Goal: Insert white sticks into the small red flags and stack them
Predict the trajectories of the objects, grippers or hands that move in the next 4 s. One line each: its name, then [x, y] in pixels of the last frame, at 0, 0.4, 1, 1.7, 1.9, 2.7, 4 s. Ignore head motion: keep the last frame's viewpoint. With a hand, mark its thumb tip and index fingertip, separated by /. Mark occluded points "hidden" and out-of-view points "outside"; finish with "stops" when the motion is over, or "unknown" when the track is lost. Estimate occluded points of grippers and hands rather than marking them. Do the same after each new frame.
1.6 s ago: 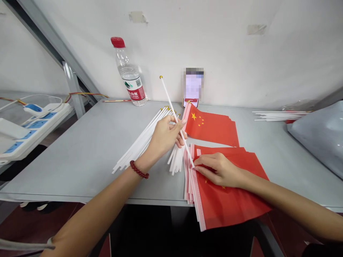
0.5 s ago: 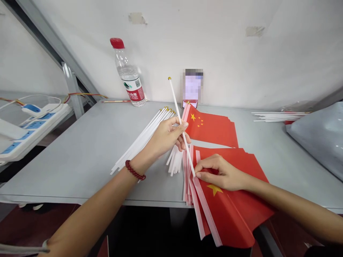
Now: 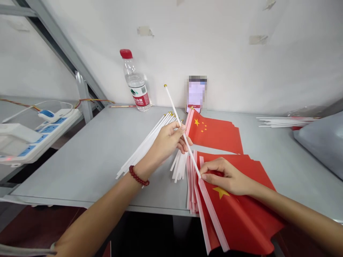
white stick with gold tip: [183, 131] [183, 129] [172, 114] [188, 111] [188, 112] [187, 123] [187, 123]
small red flag with yellow stars: [238, 214] [246, 213] [246, 215] [238, 202] [237, 200] [237, 201] [241, 204]
left hand: [188, 125]/[186, 132] [187, 122]/[186, 128] [181, 114]/[182, 122] [201, 134]/[197, 144] [201, 139]/[197, 149] [199, 135]/[195, 144] [200, 133]/[194, 143]
right hand: [202, 176]/[206, 185] [204, 175]/[211, 184] [203, 177]/[207, 185] [198, 172]/[198, 173] [198, 171]/[198, 172] [200, 173]/[200, 175] [200, 171]/[205, 175]

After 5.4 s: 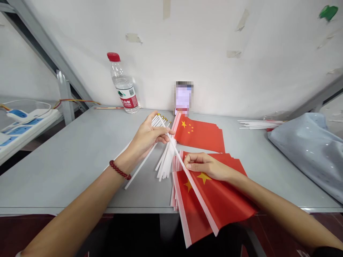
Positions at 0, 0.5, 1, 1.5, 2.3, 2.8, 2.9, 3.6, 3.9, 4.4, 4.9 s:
white stick with gold tip: [182, 164] [192, 186] [193, 193] [185, 144] [176, 139] [172, 141] [171, 140] [173, 145] stops
small red flag with yellow stars: [221, 196] [222, 186] [220, 179] [216, 149] [199, 137] stops
small red flag with yellow stars: [196, 214] [196, 214] [196, 214] [196, 214] [215, 202] [216, 202] [215, 200] [215, 199] [213, 195] [208, 192] [211, 193]
white stick with gold tip: hidden hidden hidden hidden hidden hidden hidden [146, 162] [151, 154] [158, 162] [162, 130]
left hand: [171, 130]/[157, 112] [188, 147]/[188, 128] [191, 152]/[194, 140] [185, 149]/[176, 157] [173, 143]/[173, 137] [174, 143]/[169, 142] [174, 144]/[169, 143] [159, 144]/[157, 149] [160, 142]/[155, 146] [167, 136]/[166, 140] [163, 120]/[165, 123]
right hand: [186, 166]/[192, 172] [189, 156]/[194, 162] [197, 142]/[200, 148] [224, 120]/[224, 127] [185, 184]/[185, 167] [184, 187]/[185, 172] [183, 181]/[187, 174] [183, 189]/[193, 176] [187, 173]/[194, 175] [191, 158]/[196, 165] [191, 159]/[190, 163]

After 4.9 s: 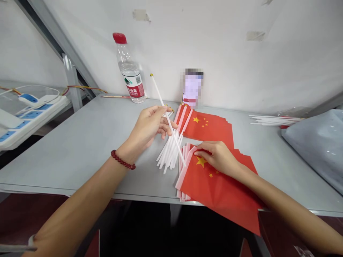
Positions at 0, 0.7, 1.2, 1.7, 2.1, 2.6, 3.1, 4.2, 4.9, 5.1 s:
small red flag with yellow stars: [219, 187] [214, 192] [214, 195] [231, 172] [221, 151] [222, 184] [224, 186] [225, 189] stops
white stick with gold tip: [168, 120] [172, 115] [174, 119] [169, 116] [164, 113] [170, 112] [177, 117] [179, 120] stops
left hand: [170, 109]/[172, 113] [179, 114]/[178, 115] [180, 114]/[179, 120] [172, 108]/[171, 114] [170, 110]/[168, 110] [180, 112]/[178, 120] [187, 117]/[183, 124] [191, 122]/[184, 128] stops
right hand: [197, 152]/[196, 156] [195, 160]/[196, 165] [195, 167]/[197, 170] [216, 137]/[216, 140] [220, 127]/[217, 132] [196, 160]/[195, 162] [197, 162]/[196, 165] [198, 163]/[195, 167] stops

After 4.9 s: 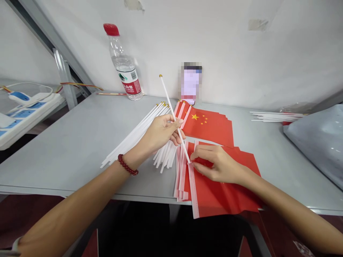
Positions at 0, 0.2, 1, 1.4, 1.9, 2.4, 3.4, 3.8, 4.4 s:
white stick with gold tip: [175, 120] [175, 120] [176, 113] [173, 115] [177, 121] [177, 119] [178, 123] [176, 122] [178, 113]
left hand: [186, 120]/[180, 127] [187, 121]/[180, 127] [188, 122]/[185, 122] [184, 115]/[180, 119] [190, 123]/[184, 123] [190, 123]/[184, 124] [191, 126]/[185, 128] [191, 126]/[182, 128] [192, 124]/[187, 123]
right hand: [196, 163]/[192, 166] [195, 163]/[191, 167] [194, 164]/[197, 173] [193, 168]/[194, 170] stops

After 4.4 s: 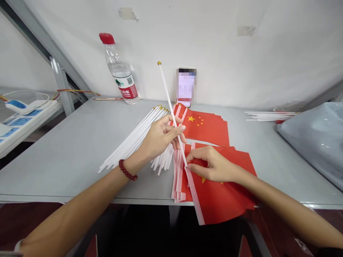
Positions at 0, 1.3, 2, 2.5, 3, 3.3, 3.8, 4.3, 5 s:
small red flag with yellow stars: [222, 193] [225, 202] [222, 194] [218, 187] [213, 189] [214, 190] [215, 187] [217, 188] [217, 189]
white stick with gold tip: [173, 116] [174, 112] [170, 98] [167, 100] [165, 109] [168, 111] [168, 115] [171, 118] [172, 118]
left hand: [187, 126]/[183, 125] [186, 126]/[184, 123] [186, 127]/[185, 124] [183, 124]/[182, 123] [179, 121]/[178, 125] [181, 123]/[181, 126] [180, 120]/[176, 133] [183, 122]/[179, 133] [184, 124]/[180, 135]
right hand: [192, 166]/[191, 172] [189, 167]/[196, 174] [188, 163]/[196, 171] [187, 159]/[193, 167] [188, 159]/[191, 166] [187, 161]/[189, 167] [189, 164]/[190, 167] stops

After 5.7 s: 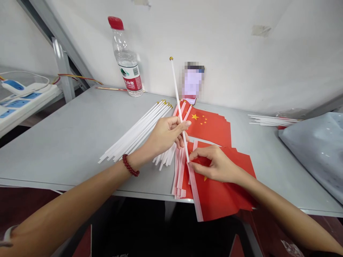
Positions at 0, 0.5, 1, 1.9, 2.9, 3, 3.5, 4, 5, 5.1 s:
small red flag with yellow stars: [220, 189] [220, 194] [222, 191] [227, 195] [238, 140] [238, 142] [205, 126] stops
white stick with gold tip: [180, 111] [181, 111] [186, 126] [189, 160] [205, 138] [204, 135] [175, 131] [173, 122] stops
white stick with gold tip: hidden hidden hidden hidden hidden hidden hidden [143, 136] [151, 123] [154, 125]
left hand: [193, 122]/[185, 133] [194, 121]/[186, 133] [198, 137]/[196, 145] [184, 123]/[181, 102] [200, 150]/[193, 160] [199, 149]/[189, 159] [180, 138]/[163, 149] [156, 129]/[149, 131] [156, 121]/[154, 124] [159, 124]/[158, 123]
right hand: [194, 165]/[192, 169] [192, 163]/[194, 169] [195, 155]/[198, 162] [192, 163]/[197, 168] [242, 110]/[239, 117] [244, 109]/[241, 115] [215, 129]/[215, 129] [199, 152]/[203, 146] [200, 161]/[196, 146] [200, 160]/[198, 148]

